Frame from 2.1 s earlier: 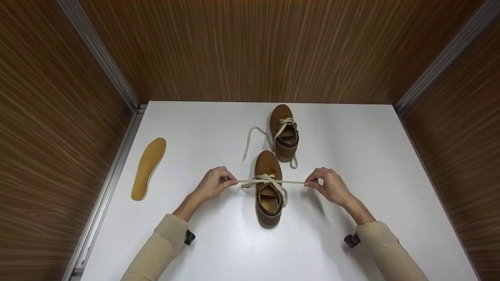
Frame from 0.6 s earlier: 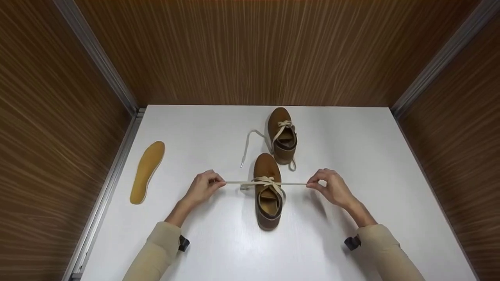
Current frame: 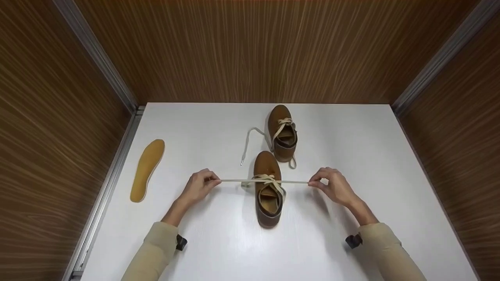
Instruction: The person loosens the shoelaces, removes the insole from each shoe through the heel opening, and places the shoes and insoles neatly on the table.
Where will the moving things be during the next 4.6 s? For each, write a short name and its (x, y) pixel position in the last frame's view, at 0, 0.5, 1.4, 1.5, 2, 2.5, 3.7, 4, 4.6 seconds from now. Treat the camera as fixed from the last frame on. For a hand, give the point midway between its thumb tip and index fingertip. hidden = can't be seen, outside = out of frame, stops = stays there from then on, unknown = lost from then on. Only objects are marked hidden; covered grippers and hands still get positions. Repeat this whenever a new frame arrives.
left hand: (225, 180) (222, 180) (217, 181) (216, 181) (213, 181) (210, 181) (204, 182) (200, 182) (200, 185)
right hand: (312, 183) (317, 183) (329, 183) (330, 183) (334, 183) (336, 182) (347, 183) (352, 183) (347, 184)

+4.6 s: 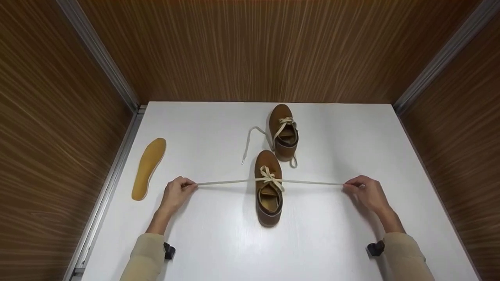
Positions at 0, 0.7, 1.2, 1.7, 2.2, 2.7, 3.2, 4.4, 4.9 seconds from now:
left hand: (201, 184) (222, 180) (244, 181) (257, 182) (261, 182) (261, 183) (260, 181) (256, 179) (250, 179)
right hand: (348, 184) (328, 182) (303, 183) (288, 183) (286, 183) (287, 184) (288, 184) (297, 181) (302, 181)

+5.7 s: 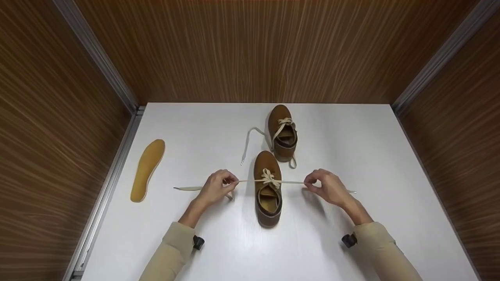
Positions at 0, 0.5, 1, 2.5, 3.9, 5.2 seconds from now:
left hand: (242, 181) (237, 181) (233, 182) (225, 184) (221, 188) (252, 185)
right hand: (309, 183) (314, 183) (319, 184) (331, 185) (328, 188) (293, 186)

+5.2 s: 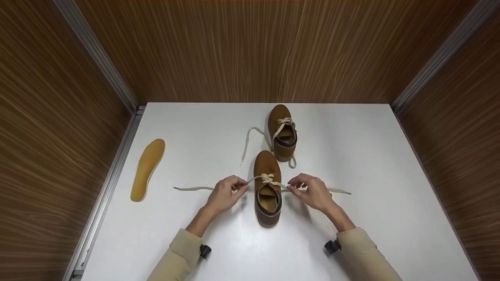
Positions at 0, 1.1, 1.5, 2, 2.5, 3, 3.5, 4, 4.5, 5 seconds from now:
left hand: (252, 185) (268, 183) (269, 182) (267, 183) (266, 183) (263, 183) (263, 184) (261, 182) (260, 182) (265, 181)
right hand: (292, 185) (275, 185) (275, 185) (277, 185) (279, 184) (282, 183) (284, 184) (285, 182) (286, 183) (280, 183)

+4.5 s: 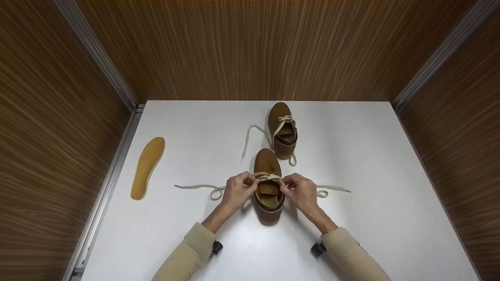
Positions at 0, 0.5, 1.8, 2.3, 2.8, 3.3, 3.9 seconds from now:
left hand: (261, 180) (265, 179) (261, 182) (261, 180) (265, 177) (269, 171) (271, 172)

